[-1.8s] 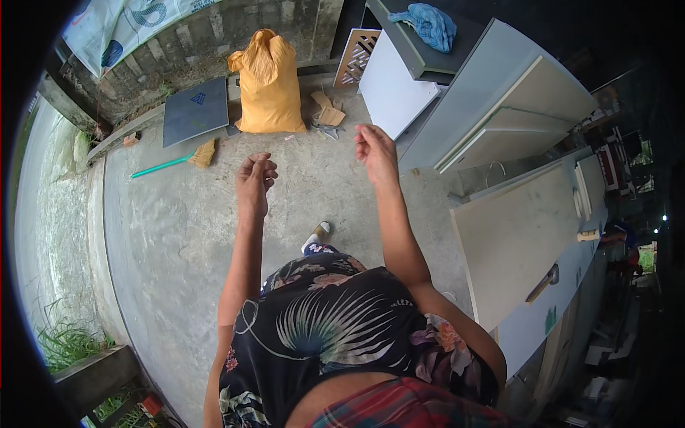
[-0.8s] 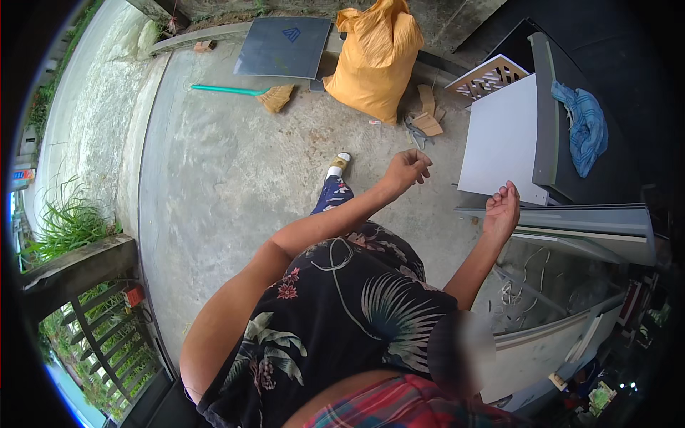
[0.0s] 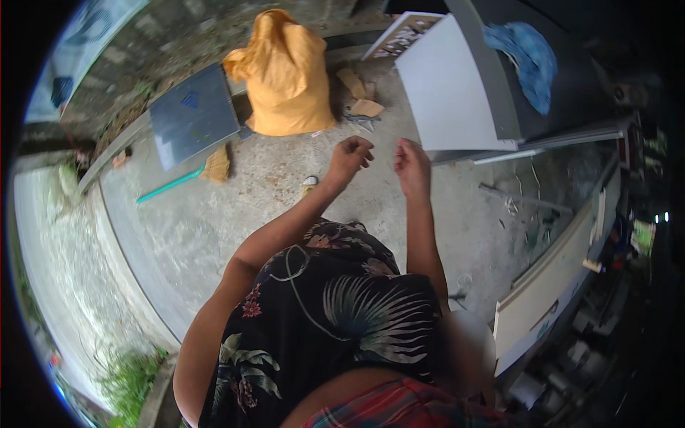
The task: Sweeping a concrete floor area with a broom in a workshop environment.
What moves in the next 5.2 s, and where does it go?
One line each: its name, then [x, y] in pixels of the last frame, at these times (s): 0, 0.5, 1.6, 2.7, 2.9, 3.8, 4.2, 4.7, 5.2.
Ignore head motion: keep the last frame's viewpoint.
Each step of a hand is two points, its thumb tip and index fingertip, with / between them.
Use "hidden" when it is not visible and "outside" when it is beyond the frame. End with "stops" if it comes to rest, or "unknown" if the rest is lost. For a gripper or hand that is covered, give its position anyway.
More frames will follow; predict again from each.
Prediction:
left hand: [365, 148]/[371, 149] [363, 205]/[364, 207] [147, 280]/[150, 277] [103, 262]/[106, 261] [95, 258]/[99, 257] [97, 269]/[99, 268] [104, 275]/[106, 274] [105, 276]/[108, 275] [104, 267]/[107, 266]
right hand: [406, 144]/[401, 143] [381, 211]/[374, 209] [150, 273]/[151, 273] [94, 222]/[95, 222] [93, 218]/[94, 219] [83, 214]/[84, 215] [85, 217]/[87, 217] [89, 222]/[91, 223] [97, 228]/[100, 228]

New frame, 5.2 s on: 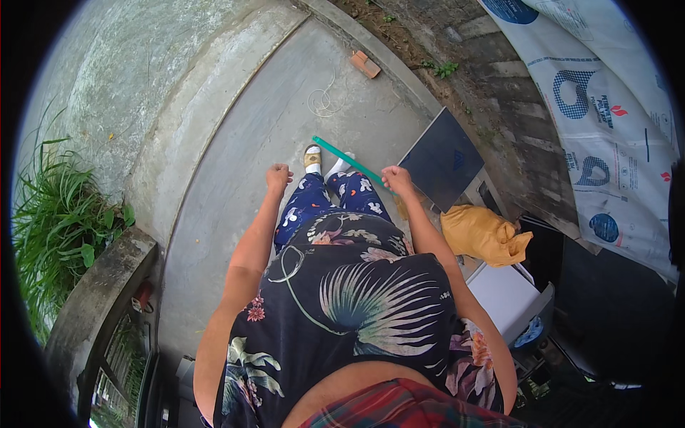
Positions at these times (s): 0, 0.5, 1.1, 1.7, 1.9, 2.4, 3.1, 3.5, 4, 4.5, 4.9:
green-handled straw broom: [362, 169] [362, 169] [404, 191] [430, 212] [436, 221] [439, 255] [407, 320] [379, 343] [332, 368] [281, 397] [258, 406]
left hand: [286, 165]/[287, 166] [344, 162]/[339, 148] [365, 190]/[365, 182] [409, 226]/[411, 221] [411, 232]/[414, 229] [409, 254]/[412, 253] [393, 307]/[396, 308] [366, 330]/[367, 330] [324, 356]/[324, 358] [279, 388]/[278, 389] [260, 396]/[258, 397]
right hand: [385, 171]/[382, 172] [435, 208]/[432, 207] [414, 263]/[410, 262] [406, 219]/[395, 218] [412, 216]/[404, 213] [402, 231]/[399, 229] [391, 285]/[388, 282] [369, 307]/[367, 303] [328, 331]/[327, 326] [286, 363]/[285, 368] [266, 383]/[266, 383]

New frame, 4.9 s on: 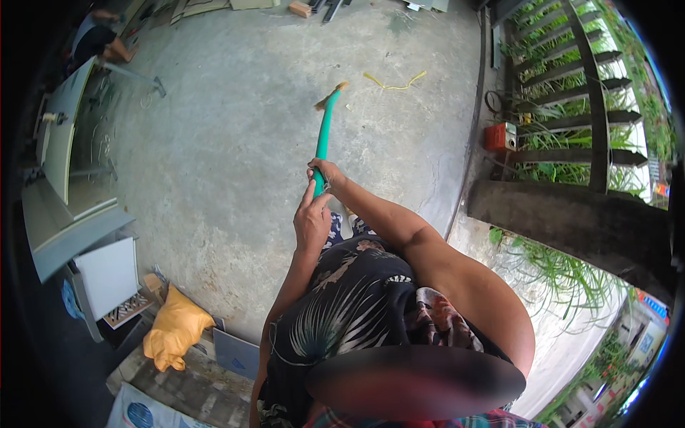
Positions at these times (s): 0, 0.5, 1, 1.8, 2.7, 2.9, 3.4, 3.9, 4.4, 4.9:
green-handled straw broom: [324, 136] [344, 93] [357, 53] outside outside outside outside outside outside outside
left hand: [324, 208]/[329, 197] [319, 150]/[326, 144] [329, 95]/[336, 87] [371, 18]/[364, 10] outside outside outside outside outside outside
right hand: [310, 163]/[311, 169] [321, 119]/[320, 123] [333, 78]/[331, 81] [364, 14]/[363, 16] outside outside outside outside outside outside

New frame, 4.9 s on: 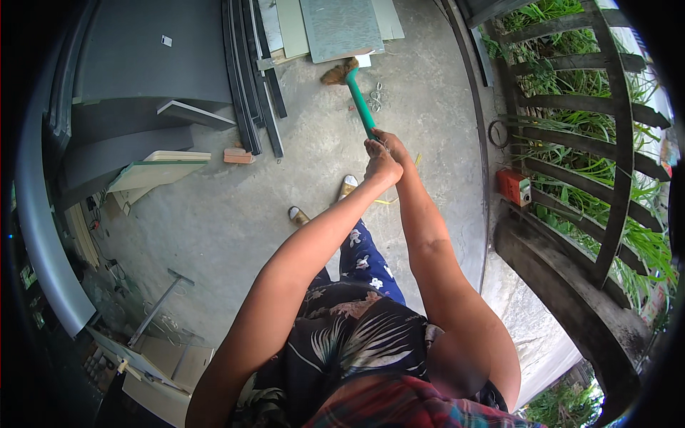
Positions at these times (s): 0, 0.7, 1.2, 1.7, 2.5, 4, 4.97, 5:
green-handled straw broom: [362, 107] [384, 135] [393, 131] [357, 116] [392, 119] [404, 273] [367, 192] [371, 197]
left hand: [391, 165]/[366, 140] [373, 215]/[361, 176] [383, 198]/[371, 161] [403, 175]/[371, 157] [381, 198]/[372, 158] [332, 291]/[333, 262] [287, 264]/[286, 249] [286, 264]/[285, 250]
right hand: [372, 129]/[371, 139] [377, 164]/[372, 172] [383, 153]/[379, 161] [369, 139]/[369, 148] [383, 145]/[377, 151] [388, 272]/[385, 273] [362, 206]/[360, 210] [366, 214]/[364, 218]

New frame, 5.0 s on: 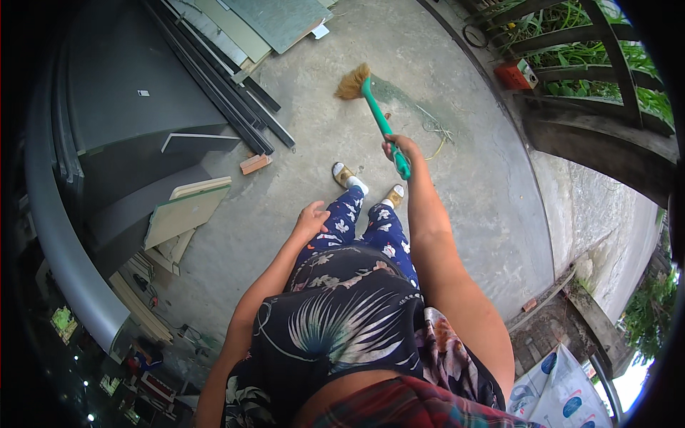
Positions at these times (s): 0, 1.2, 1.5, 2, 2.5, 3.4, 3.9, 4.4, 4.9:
green-handled straw broom: [380, 118] [430, 190] [482, 220] [484, 201] [391, 131] [437, 124] [504, 154] [481, 100] [507, 84]
left hand: [328, 214]/[322, 204] [415, 218]/[410, 207] [422, 228]/[418, 217] [423, 221]/[419, 212] [389, 188]/[383, 180] [386, 166]/[382, 158] [408, 158]/[403, 152] [458, 141]/[450, 134] [464, 112]/[455, 108]
right hand: [385, 136]/[385, 141] [437, 220]/[436, 220] [477, 242]/[476, 242] [469, 229]/[470, 223] [387, 157]/[386, 160] [431, 159]/[430, 155] [493, 167]/[493, 170] [484, 122]/[482, 124] [496, 97]/[497, 100]

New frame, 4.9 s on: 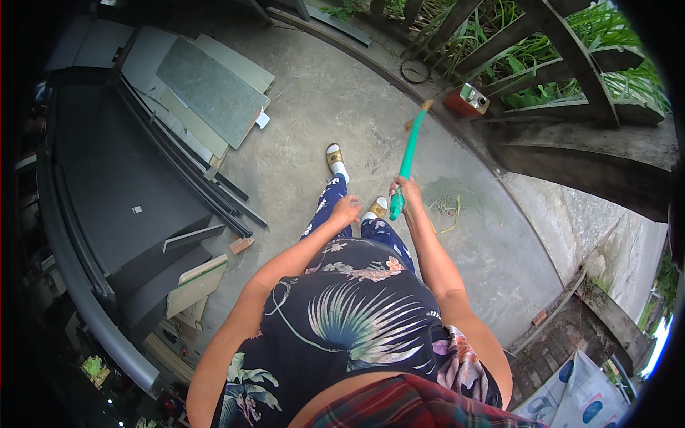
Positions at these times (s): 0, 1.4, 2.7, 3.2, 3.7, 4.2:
green-handled straw broom: [409, 155] [391, 128] [482, 238] [492, 248] [491, 243] [380, 291]
left hand: [360, 207]/[357, 200] [364, 155]/[363, 150] [443, 194]/[440, 187] [444, 191]/[440, 185] [463, 181]/[460, 176] [468, 182]/[467, 178]
right hand: [394, 178]/[398, 178] [388, 146]/[388, 148] [472, 267]/[469, 264] [477, 263]/[478, 265] [469, 253]/[470, 254] [372, 266]/[367, 269]

